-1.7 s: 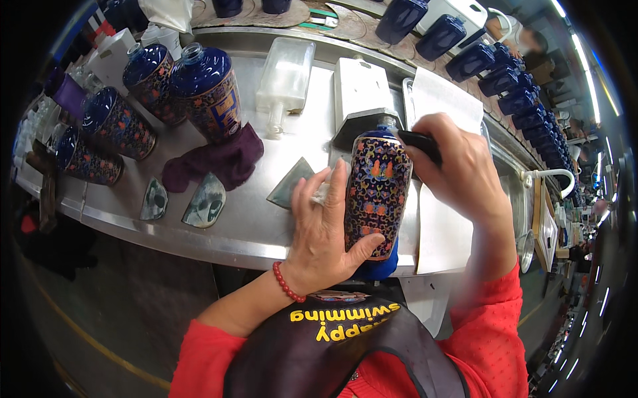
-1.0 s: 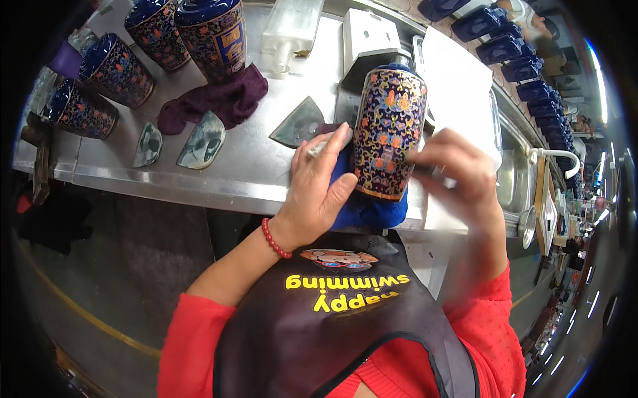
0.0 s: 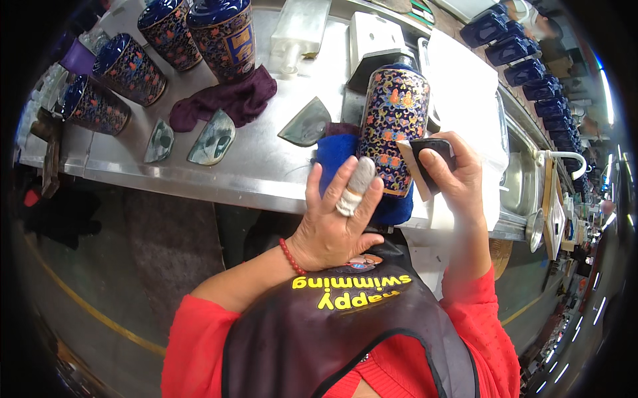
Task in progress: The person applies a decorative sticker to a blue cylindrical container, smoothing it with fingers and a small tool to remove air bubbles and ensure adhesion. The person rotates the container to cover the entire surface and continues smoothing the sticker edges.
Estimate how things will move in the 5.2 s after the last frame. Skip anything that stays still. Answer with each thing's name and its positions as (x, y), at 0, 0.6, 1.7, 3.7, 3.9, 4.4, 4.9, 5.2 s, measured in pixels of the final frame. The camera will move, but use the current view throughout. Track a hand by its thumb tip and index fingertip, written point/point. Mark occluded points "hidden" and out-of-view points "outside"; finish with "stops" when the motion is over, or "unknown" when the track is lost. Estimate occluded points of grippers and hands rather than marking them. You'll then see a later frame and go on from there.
black scraper with pale edge: (426, 163) (428, 117) hidden hidden hidden hidden hidden (419, 96)
left hand: (379, 241)/(378, 181) (372, 224)/(389, 200) (394, 181)/(383, 115) (402, 171)/(388, 96) (403, 163)/(390, 90) (408, 152)/(395, 80) (404, 150)/(389, 76) (385, 178)/(358, 101)
right hand: (418, 154)/(421, 151) (415, 120)/(417, 101) (413, 168)/(400, 134) (420, 150)/(407, 112) (424, 148)/(407, 111) (435, 138)/(416, 95) (439, 117)/(422, 77) (426, 114)/(419, 93)

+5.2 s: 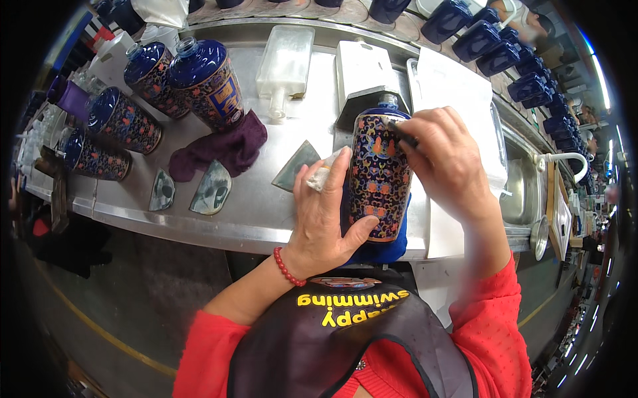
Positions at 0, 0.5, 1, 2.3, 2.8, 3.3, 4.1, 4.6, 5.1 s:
left hand: (376, 221)/(344, 150) (341, 203)/(333, 157) (379, 260)/(381, 220) (362, 262)/(365, 224) (362, 264)/(363, 224) (362, 258)/(371, 229) (385, 243)/(378, 191) (385, 243)/(376, 186) (382, 225)/(369, 165)
right hand: (414, 154)/(404, 135) (395, 245)/(379, 242) (424, 190)/(404, 161) (398, 243)/(379, 226) (401, 242)/(384, 224) (398, 241)/(387, 214) (419, 178)/(392, 150) (420, 182)/(393, 154) (415, 198)/(388, 175)

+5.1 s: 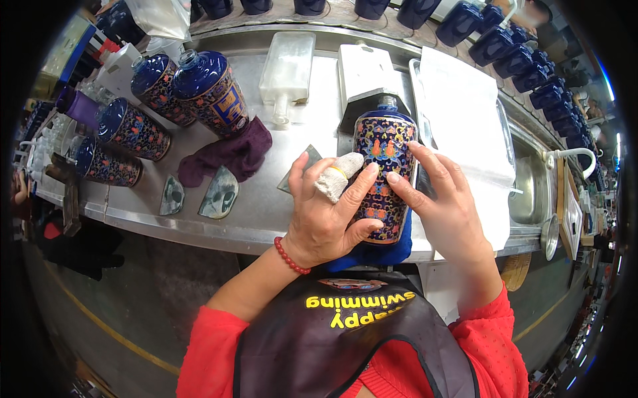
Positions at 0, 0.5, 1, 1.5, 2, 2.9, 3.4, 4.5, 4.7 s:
black scraper with pale edge: hidden hidden hidden hidden hidden hidden hidden (439, 141) (425, 92)
left hand: (384, 227)/(369, 167) (387, 236)/(380, 185) (393, 242)/(389, 186) (392, 194)/(374, 133) (392, 182)/(376, 121) (393, 192)/(371, 125) unknown
right hand: (419, 199)/(388, 177) (423, 192)/(396, 169) (426, 171)/(403, 141) (428, 163)/(405, 129) (422, 159)/(399, 125) (423, 164)/(395, 130) (430, 166)/(396, 129) (431, 143)/(427, 116) (422, 105)/(417, 85)

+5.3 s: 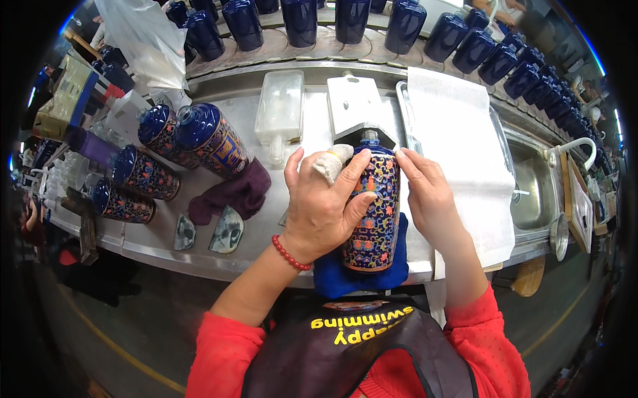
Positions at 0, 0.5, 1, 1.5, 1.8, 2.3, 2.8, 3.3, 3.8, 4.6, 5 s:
left hand: (376, 197)/(366, 152) (375, 207)/(370, 158) (373, 208)/(371, 156) (379, 221)/(370, 153) (377, 223)/(368, 151) (378, 243)/(355, 160) (369, 260)/(339, 208) (360, 220)/(342, 163) (372, 226)/(355, 159) (359, 269)/(352, 218) (360, 269)/(354, 219)
right hand: (416, 185)/(398, 154) (389, 204)/(391, 166) (385, 214)/(394, 165) (387, 254)/(397, 167) (386, 263)/(396, 168) (416, 203)/(422, 174) (387, 238)/(389, 225) (393, 200)/(398, 163) (397, 209)/(401, 168) (379, 280)/(384, 249) (381, 276)/(383, 247)

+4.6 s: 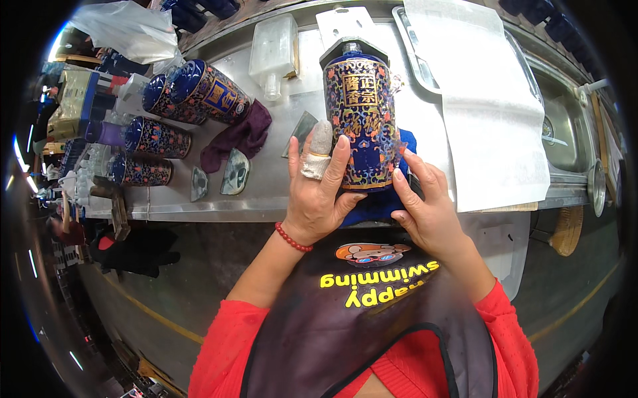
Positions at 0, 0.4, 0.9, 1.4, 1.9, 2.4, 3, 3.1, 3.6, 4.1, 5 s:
left hand: (366, 197)/(347, 138) (367, 197)/(349, 138) (364, 199)/(349, 137) (356, 184)/(351, 135) (375, 203)/(342, 131) (353, 122)/(332, 74) (358, 126)/(331, 72) unknown
right hand: (392, 212)/(390, 172) (394, 207)/(389, 170) (397, 207)/(387, 174) (398, 206)/(383, 178) (389, 154)/(397, 109) (380, 122)/(387, 74) (376, 122)/(377, 72) (375, 120)/(377, 70) (390, 119)/(396, 68) (382, 139)/(382, 88) (401, 198)/(400, 157)

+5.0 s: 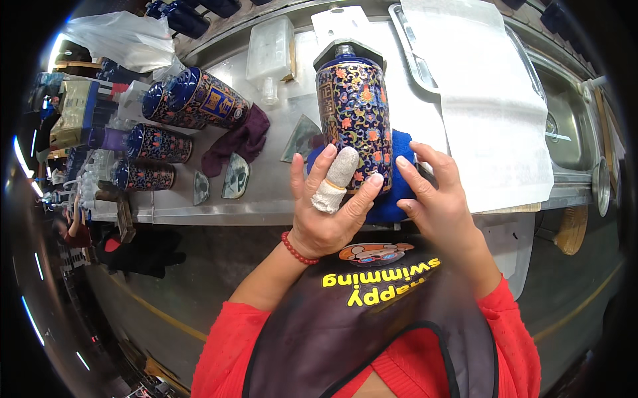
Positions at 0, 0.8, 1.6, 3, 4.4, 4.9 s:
left hand: (367, 200)/(376, 178) (355, 204)/(350, 174) (371, 218)/(357, 169) (360, 192)/(347, 178) (354, 187)/(347, 178) (349, 181)/(347, 178)
right hand: (399, 201)/(397, 160) (392, 192)/(385, 156) (394, 193)/(388, 155) (389, 190)/(395, 170) (386, 183)/(391, 167) (387, 184)/(391, 168)

